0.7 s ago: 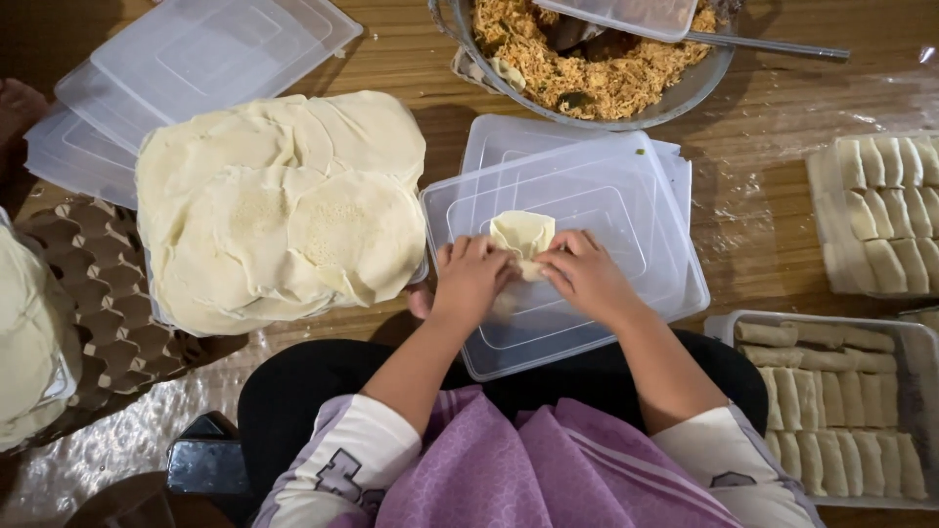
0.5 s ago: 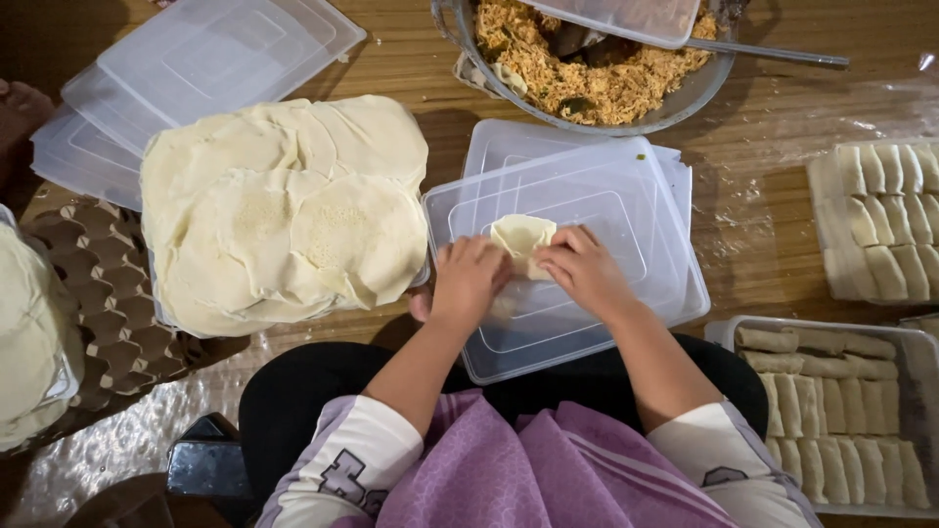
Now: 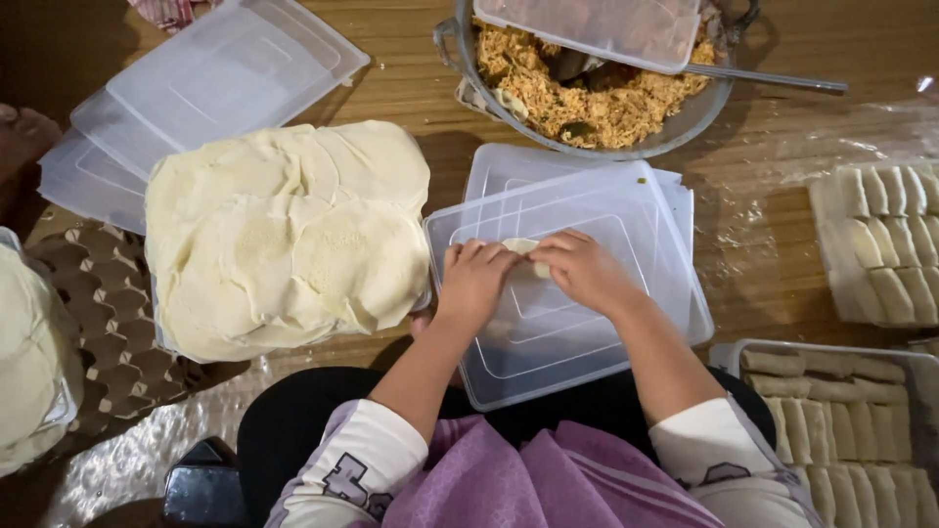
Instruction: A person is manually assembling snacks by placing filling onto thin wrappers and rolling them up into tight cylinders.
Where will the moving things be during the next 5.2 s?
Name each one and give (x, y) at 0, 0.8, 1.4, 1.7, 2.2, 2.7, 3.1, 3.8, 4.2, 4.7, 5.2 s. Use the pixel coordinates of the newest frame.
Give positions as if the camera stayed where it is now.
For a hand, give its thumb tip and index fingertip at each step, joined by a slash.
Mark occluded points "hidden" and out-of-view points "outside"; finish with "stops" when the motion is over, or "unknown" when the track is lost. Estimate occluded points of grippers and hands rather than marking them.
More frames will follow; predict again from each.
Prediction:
rolled pale snack: (524, 255) (533, 264) (528, 267) (518, 275) (525, 262) (734, 315) (862, 402) hidden hidden hidden hidden
clear rectangular plastic lid: (566, 283) (566, 283) (566, 283) (566, 283) (566, 283) (575, 255) (543, 263) (574, 267) (573, 278) (572, 264) (573, 260)
thin round wrapper: (359, 265) (359, 265) (359, 265) (359, 265) (359, 265) (359, 265) (359, 265) (359, 265) (359, 265) (351, 264) (313, 263)
left hand: (512, 269)/(517, 258) (511, 277)/(510, 254) (540, 286)/(535, 249) (499, 250)/(529, 247) (486, 248)/(538, 238) (490, 289)/(497, 265) (449, 284)/(450, 264) (463, 290)/(467, 275) (340, 260)/(285, 230) (300, 261)/(274, 240) (207, 238)/(196, 228)
right hand: (551, 266)/(535, 258) (567, 277)/(556, 257) (547, 279)/(549, 225) (527, 337)/(521, 246) (528, 288)/(535, 238) (745, 328)/(739, 300) (856, 409)/(866, 393) (818, 396)/(838, 384) (655, 339)/(674, 301) (653, 328)/(660, 302) (347, 334)/(354, 320)

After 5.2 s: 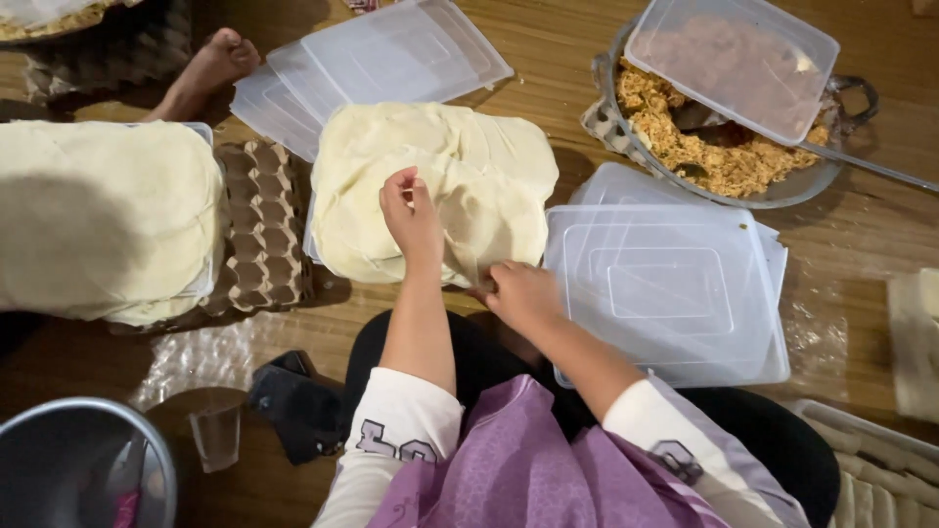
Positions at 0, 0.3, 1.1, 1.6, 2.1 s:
thin round wrapper: (477, 227) (470, 225) (643, 272) (708, 310) (646, 289)
left hand: (422, 181)/(418, 171) (419, 175)/(410, 164) (607, 288)/(605, 275) (692, 289)/(688, 289) (630, 317)/(626, 321)
right hand: (490, 294)/(498, 284) (498, 239)/(502, 240) (681, 285)/(686, 253) (766, 323)/(752, 310) (696, 348)/(691, 340)

